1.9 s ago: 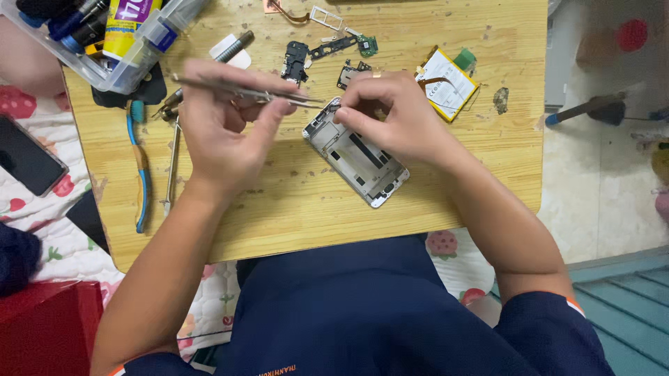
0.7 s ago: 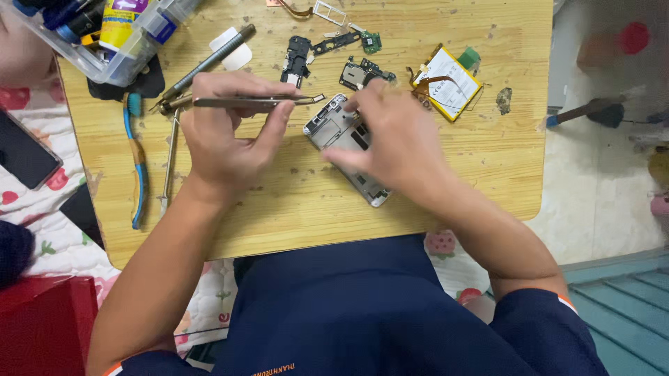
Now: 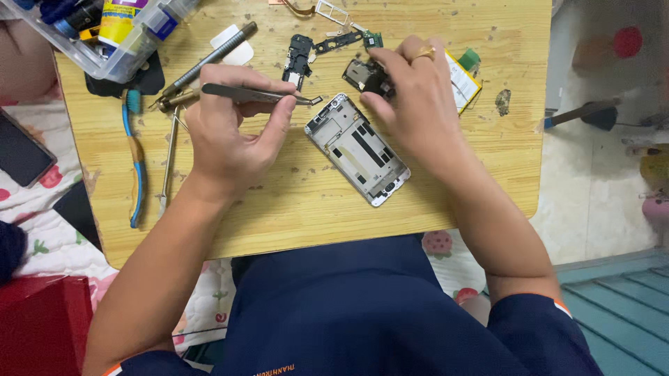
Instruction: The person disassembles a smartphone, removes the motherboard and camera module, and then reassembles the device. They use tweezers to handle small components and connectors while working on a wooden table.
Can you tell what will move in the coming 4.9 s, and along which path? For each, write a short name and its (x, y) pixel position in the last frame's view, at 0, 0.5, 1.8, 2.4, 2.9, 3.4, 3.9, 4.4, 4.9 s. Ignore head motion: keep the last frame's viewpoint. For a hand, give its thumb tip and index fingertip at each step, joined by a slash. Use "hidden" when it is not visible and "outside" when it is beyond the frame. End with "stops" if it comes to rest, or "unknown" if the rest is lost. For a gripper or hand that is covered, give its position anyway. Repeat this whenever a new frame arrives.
phone motherboard: (369, 77) (375, 71) (389, 92) (382, 97) (366, 81) (359, 85) (358, 82) (393, 63) (388, 86)
right hand: (362, 98)/(373, 49) (375, 83)/(382, 67) (388, 62)/(366, 82) (382, 63)/(360, 88) (360, 106)/(346, 51) (366, 90)/(345, 68) (367, 82)/(345, 61) (398, 73)/(356, 56) (393, 59)/(332, 82)

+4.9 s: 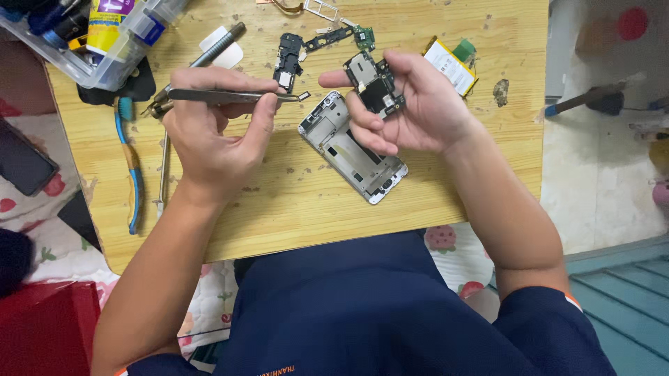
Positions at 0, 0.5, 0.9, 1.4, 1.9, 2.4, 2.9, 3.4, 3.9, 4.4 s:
long metal tweezers: (233, 96) (232, 96) (224, 101) (225, 112) (256, 155) (250, 154) (242, 150) (256, 153) (267, 145) (268, 108)
tiny rectangular phone component: (303, 95) (304, 95) (302, 96) (304, 102) (311, 105) (307, 102) (302, 101) (315, 111) (325, 113) hidden
phone motherboard: (373, 85) (371, 108) (370, 109) (365, 109) (365, 103) (365, 116) (362, 116) (362, 84) (364, 82) (369, 82)
left hand: (274, 93)/(247, 80) (274, 90)/(247, 79) (269, 94)/(238, 82) (268, 102)/(228, 98) (295, 136)/(264, 143) (285, 134)/(254, 144) (278, 130)/(250, 139) (295, 139)/(268, 142) (308, 138)/(279, 145) (300, 115)/(296, 117)
right hand: (383, 55)/(322, 81) (375, 82)/(320, 85) (372, 86)/(320, 89) (364, 86)/(326, 100) (376, 58)/(316, 87) (379, 56)/(313, 113) (375, 57)/(310, 110) (329, 113)/(325, 61) (328, 114)/(326, 57) (333, 109)/(333, 63)

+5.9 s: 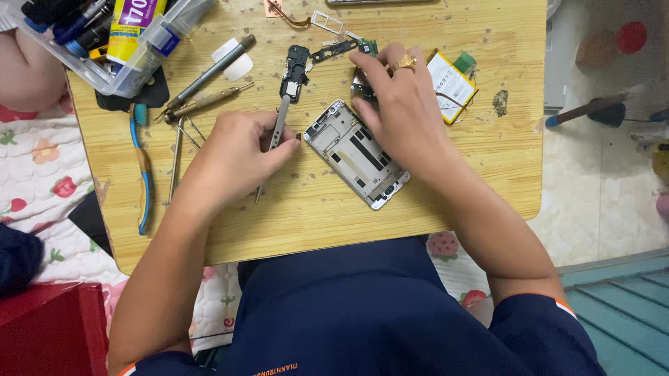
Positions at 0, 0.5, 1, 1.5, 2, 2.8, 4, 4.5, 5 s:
long metal tweezers: (279, 126) (275, 126) (279, 136) (253, 119) (256, 125) (274, 137) (279, 143) (283, 126) (299, 123)
tiny rectangular phone component: (299, 136) (299, 136) (299, 136) (299, 136) (299, 136) hidden hidden (321, 122) (333, 117)
white smartphone frame: (355, 155) (348, 150) (370, 143) (371, 142) (371, 142) (361, 139) (346, 164) stops
left hand: (290, 143)/(285, 155) (290, 138)/(281, 157) (290, 146)/(270, 161) (280, 137)/(268, 124) (285, 133)/(272, 128) (298, 136)/(282, 136) (296, 135)/(285, 141) (308, 126)/(293, 120) (323, 126)/(308, 116)
right hand: (357, 100)/(356, 54) (312, 180)/(319, 101) (319, 175)/(301, 144) (322, 169)/(308, 137) (321, 157)/(311, 134) (324, 165)/(337, 105) (341, 133)/(356, 107) (342, 108)/(344, 106) (342, 104)/(346, 104)

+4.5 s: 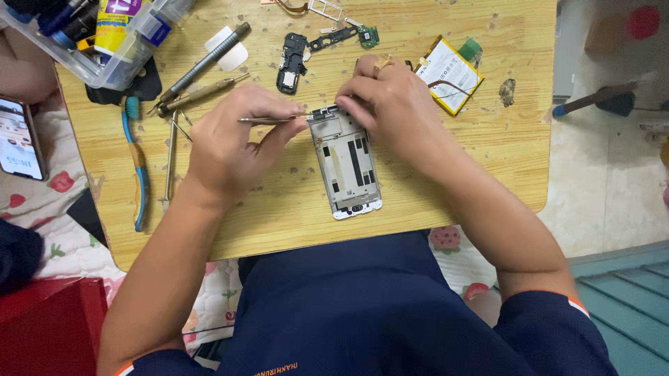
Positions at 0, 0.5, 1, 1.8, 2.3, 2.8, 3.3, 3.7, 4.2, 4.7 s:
long metal tweezers: (278, 119) (296, 115) (296, 117) (292, 114) (294, 113) (295, 116) (297, 118) (280, 117) (235, 97) (234, 77)
tiny rectangular phone component: (317, 115) (330, 109) (330, 109) hidden hidden hidden hidden hidden hidden hidden
white smartphone frame: (345, 162) (345, 162) (345, 162) (345, 162) (345, 162) (345, 162) (345, 162) (345, 162) (336, 142) (351, 138)
left hand: (304, 119)/(288, 112) (320, 119)/(305, 109) (322, 119)/(309, 109) (316, 113)/(300, 105) (317, 112)/(303, 108) (319, 112)/(305, 113) (320, 116)/(305, 114) (313, 118)/(298, 108) (263, 84)/(244, 89) (250, 84)/(235, 52)
right hand: (341, 100)/(343, 97) (341, 95)/(345, 95) (348, 104)/(355, 105) (337, 111)/(345, 115) (356, 107)/(360, 101) (355, 115)/(360, 97) (355, 116)/(362, 99) (345, 119)/(361, 94) (332, 170)/(306, 112) (384, 93)/(373, 51)

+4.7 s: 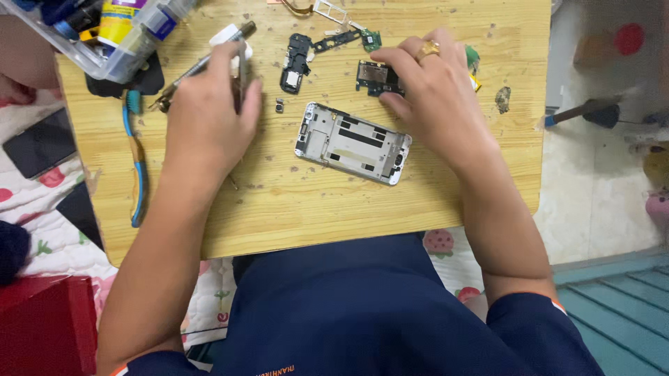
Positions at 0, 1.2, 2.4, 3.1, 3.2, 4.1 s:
long metal tweezers: (241, 75) hidden (246, 110) stops
phone motherboard: (382, 78) (324, 140) (353, 116) (338, 131) (338, 131) (328, 131)
left hand: (256, 83)/(242, 51) (324, 112)/(311, 81) (335, 162)/(321, 147) (328, 169)/(321, 178) (327, 168)/(322, 177) (301, 117)/(293, 128)
right hand: (386, 97)/(378, 56) (330, 162)/(321, 109) (357, 134)/(362, 95) (348, 156)/(349, 124) (346, 153)/(347, 125) (336, 157)/(341, 125)

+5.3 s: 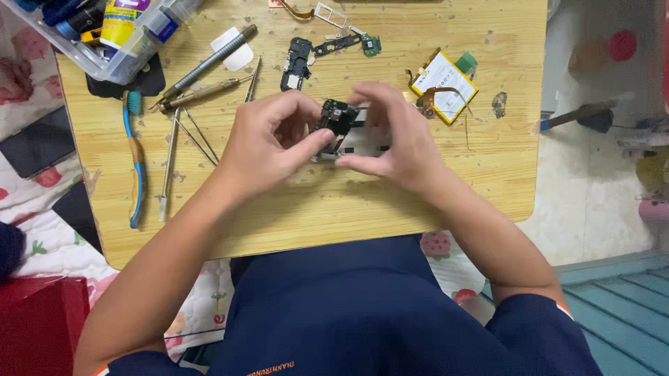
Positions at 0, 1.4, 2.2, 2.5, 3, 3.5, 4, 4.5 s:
phone motherboard: (336, 125) (346, 127) (329, 133) (328, 133) (325, 133) stops
left hand: (331, 137)/(321, 125) (315, 167)/(337, 162) (332, 183)/(328, 178) (331, 173)/(320, 170) (305, 130)/(303, 133) (308, 150)/(306, 104) (307, 146)/(306, 111) (308, 156)/(308, 112)
right hand: (336, 156)/(358, 83) (350, 149)/(360, 114) (337, 155)/(343, 127) (335, 155)/(340, 126) (331, 155)/(335, 129) (330, 159)/(334, 124) stops

